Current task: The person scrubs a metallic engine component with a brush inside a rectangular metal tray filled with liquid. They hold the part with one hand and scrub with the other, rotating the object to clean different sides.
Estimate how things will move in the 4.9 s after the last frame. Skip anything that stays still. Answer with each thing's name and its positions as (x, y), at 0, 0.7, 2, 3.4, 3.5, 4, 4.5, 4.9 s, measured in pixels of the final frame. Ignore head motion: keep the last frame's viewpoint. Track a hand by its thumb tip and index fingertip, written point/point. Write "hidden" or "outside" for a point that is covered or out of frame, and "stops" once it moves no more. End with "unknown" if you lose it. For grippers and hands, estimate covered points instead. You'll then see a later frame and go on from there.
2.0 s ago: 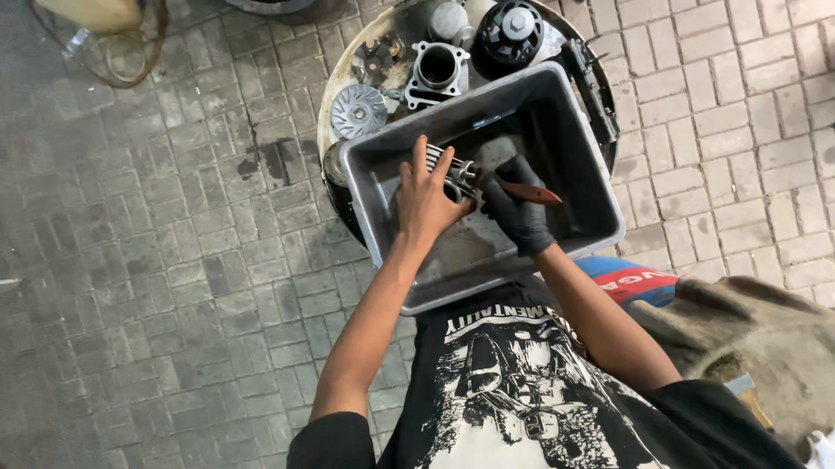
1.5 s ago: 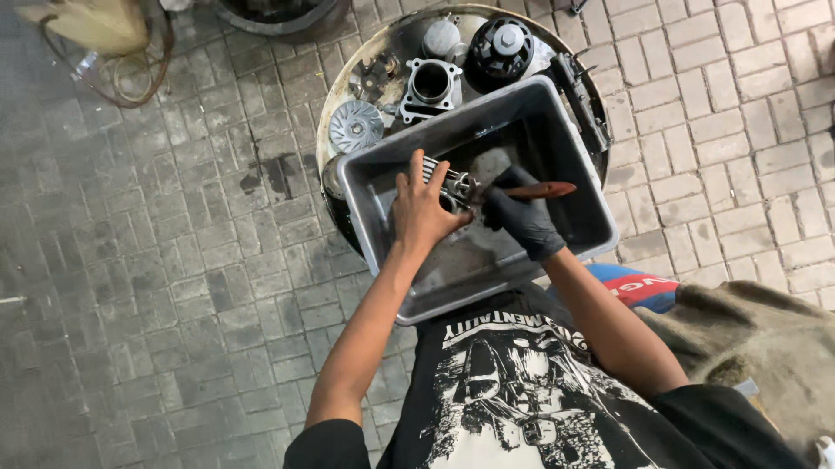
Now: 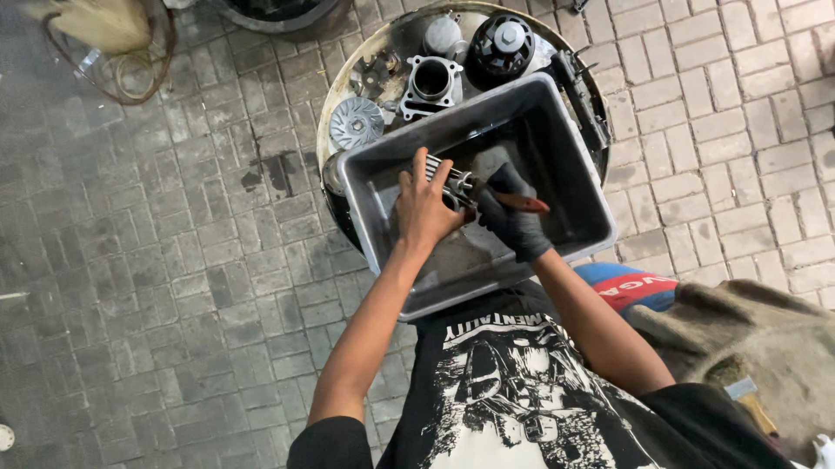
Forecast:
brush with red-brown handle: (511, 199) (541, 171) (531, 188) (520, 197) (523, 198) (515, 215) (543, 190) (525, 207)
right hand: (470, 187)/(468, 201) (493, 166)/(498, 163) (494, 182)/(486, 182) (494, 170)/(491, 178) (493, 172)/(491, 178) (477, 207)/(485, 192) (510, 182)/(515, 177) (505, 185)/(511, 171)

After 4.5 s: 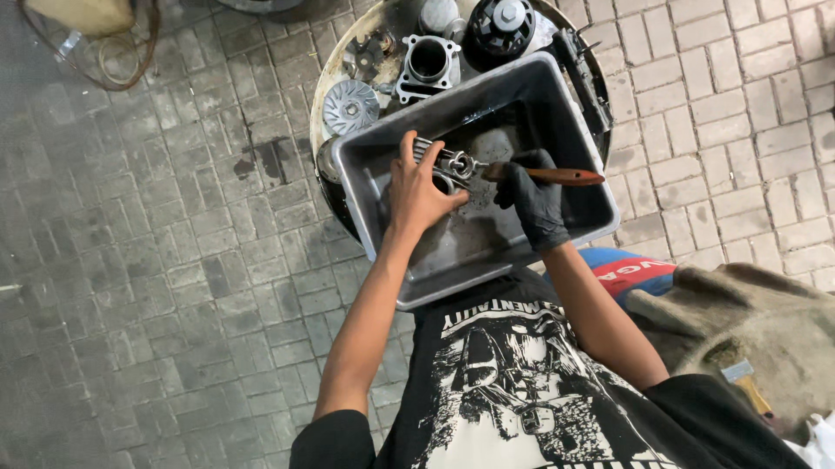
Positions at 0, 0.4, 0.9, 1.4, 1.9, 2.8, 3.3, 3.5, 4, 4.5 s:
finned metal cylinder head: (441, 169) (444, 165) (445, 167) (443, 173) (447, 169) (442, 170) (451, 182) (455, 177) (429, 195) (432, 191)
brush with red-brown handle: (541, 175) (524, 193) (510, 212) (518, 213) (536, 187) (531, 179) (522, 168) (539, 152) (522, 139) (515, 132)
left hand: (464, 198)/(441, 150) (466, 189)/(439, 145) (467, 192)/(442, 148) (465, 194)/(441, 149) (466, 193)/(441, 148) (455, 172)/(427, 142) (469, 161)/(447, 154) (475, 150)/(452, 156) (455, 163)/(416, 167) (451, 154)/(424, 163)
right hand: (508, 167)/(513, 162) (503, 170)/(509, 156) (497, 197)/(501, 189) (494, 190)/(499, 179) (493, 179)/(495, 167) (505, 163)/(509, 148) (488, 163)/(489, 145) (502, 144)/(510, 139) (496, 144)/(502, 137) (487, 141)/(490, 131)

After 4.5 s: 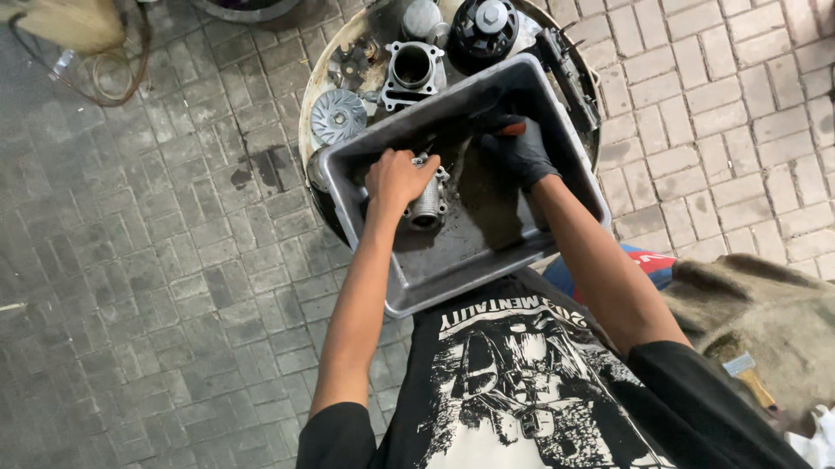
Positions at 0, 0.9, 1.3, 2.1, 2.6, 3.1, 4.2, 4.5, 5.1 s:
brush with red-brown handle: (504, 130) (474, 142) (481, 150) (477, 171) (482, 164) (477, 154) (482, 160) (483, 158) (491, 150)
left hand: (438, 157)/(413, 166) (437, 156)/(415, 166) (448, 167)/(426, 170) (451, 171)/(427, 173) (451, 173)/(427, 173) (449, 173)/(426, 174) (450, 175)/(427, 174) (450, 175)/(425, 175) (444, 161)/(421, 164)
right hand: (476, 141)/(479, 130) (452, 157)/(460, 151) (450, 165)/(458, 159) (454, 188)/(465, 175) (467, 184)/(475, 174) (459, 175)/(467, 166) (464, 171)/(474, 167) stops

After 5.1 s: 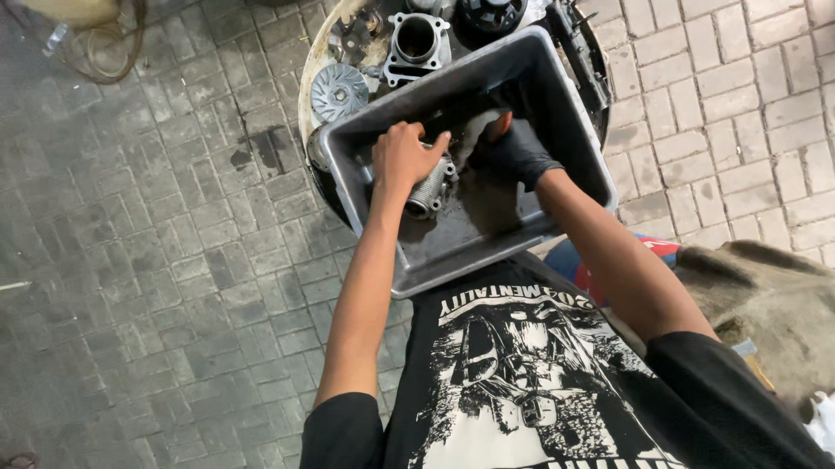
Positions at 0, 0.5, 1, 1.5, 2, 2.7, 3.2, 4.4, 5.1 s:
finned metal cylinder head: (427, 180) (425, 170) (431, 160) (445, 161) (430, 159) (415, 157) stops
brush with red-brown handle: (494, 130) (528, 127) (549, 182) (537, 183) (542, 171) (476, 186) (498, 126) (487, 181) (492, 183)
left hand: (447, 140)/(422, 144) (464, 184)/(413, 138) (447, 187)/(412, 140) (452, 193)/(425, 138) (433, 163)/(398, 135) (424, 161)/(382, 118) (431, 201)/(397, 122) (435, 198)/(403, 130) (433, 199)/(401, 129)
right hand: (467, 150)/(478, 141) (494, 136)/(505, 142) (525, 187)/(524, 176) (525, 194)/(522, 183) (522, 189)/(524, 176) (450, 192)/(447, 181) (466, 130)/(472, 121) (454, 187)/(464, 173) (446, 183)/(459, 169)

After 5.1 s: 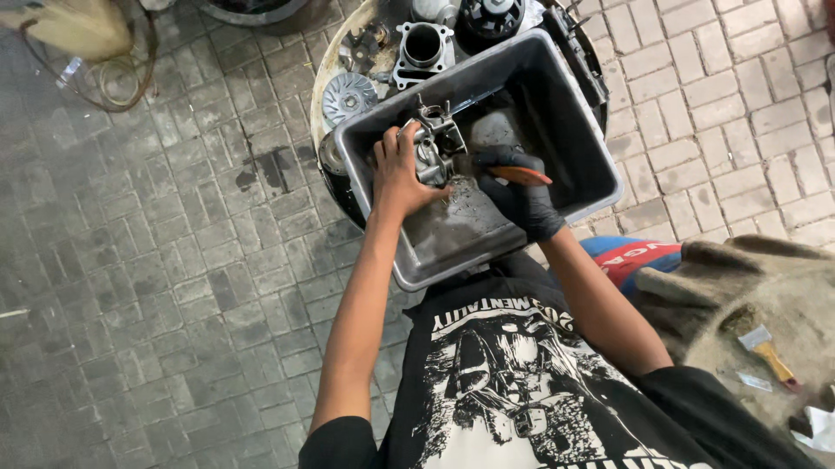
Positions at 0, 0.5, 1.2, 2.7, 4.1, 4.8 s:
brush with red-brown handle: (508, 172) (503, 169) (478, 143) (499, 156) (504, 188) (501, 189)
left hand: (449, 192)/(418, 125) (449, 194)/(418, 126) (449, 192)/(415, 119) (453, 190)/(417, 114) (427, 193)/(421, 123) (431, 196)/(417, 115)
right hand: (463, 174)/(475, 160) (463, 163)/(468, 155) (449, 145)/(448, 135) (481, 163)/(483, 155) (473, 175)/(482, 161) (468, 171)/(472, 163)

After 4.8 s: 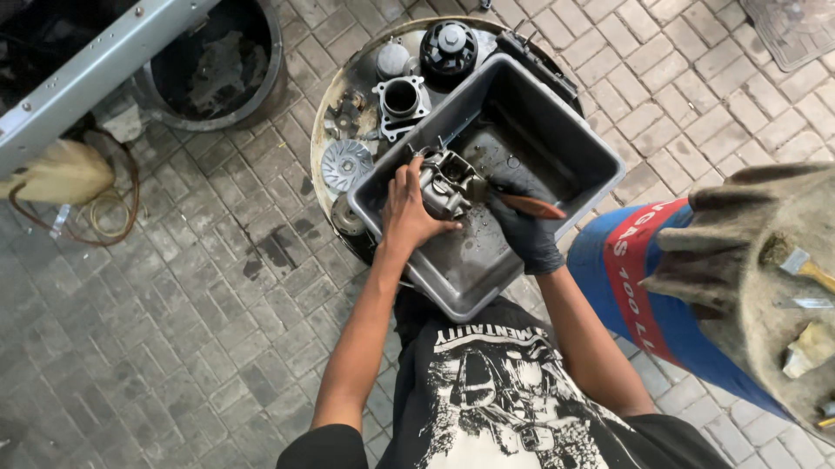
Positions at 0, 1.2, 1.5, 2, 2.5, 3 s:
brush with red-brown handle: (519, 202) (521, 208) (521, 205) (519, 194) (511, 209) (535, 194)
right hand: (484, 196)/(485, 187) (492, 198)/(495, 186) (487, 195)/(489, 189) (479, 193)/(481, 190) (478, 199)/(480, 193) (497, 188)/(502, 183)

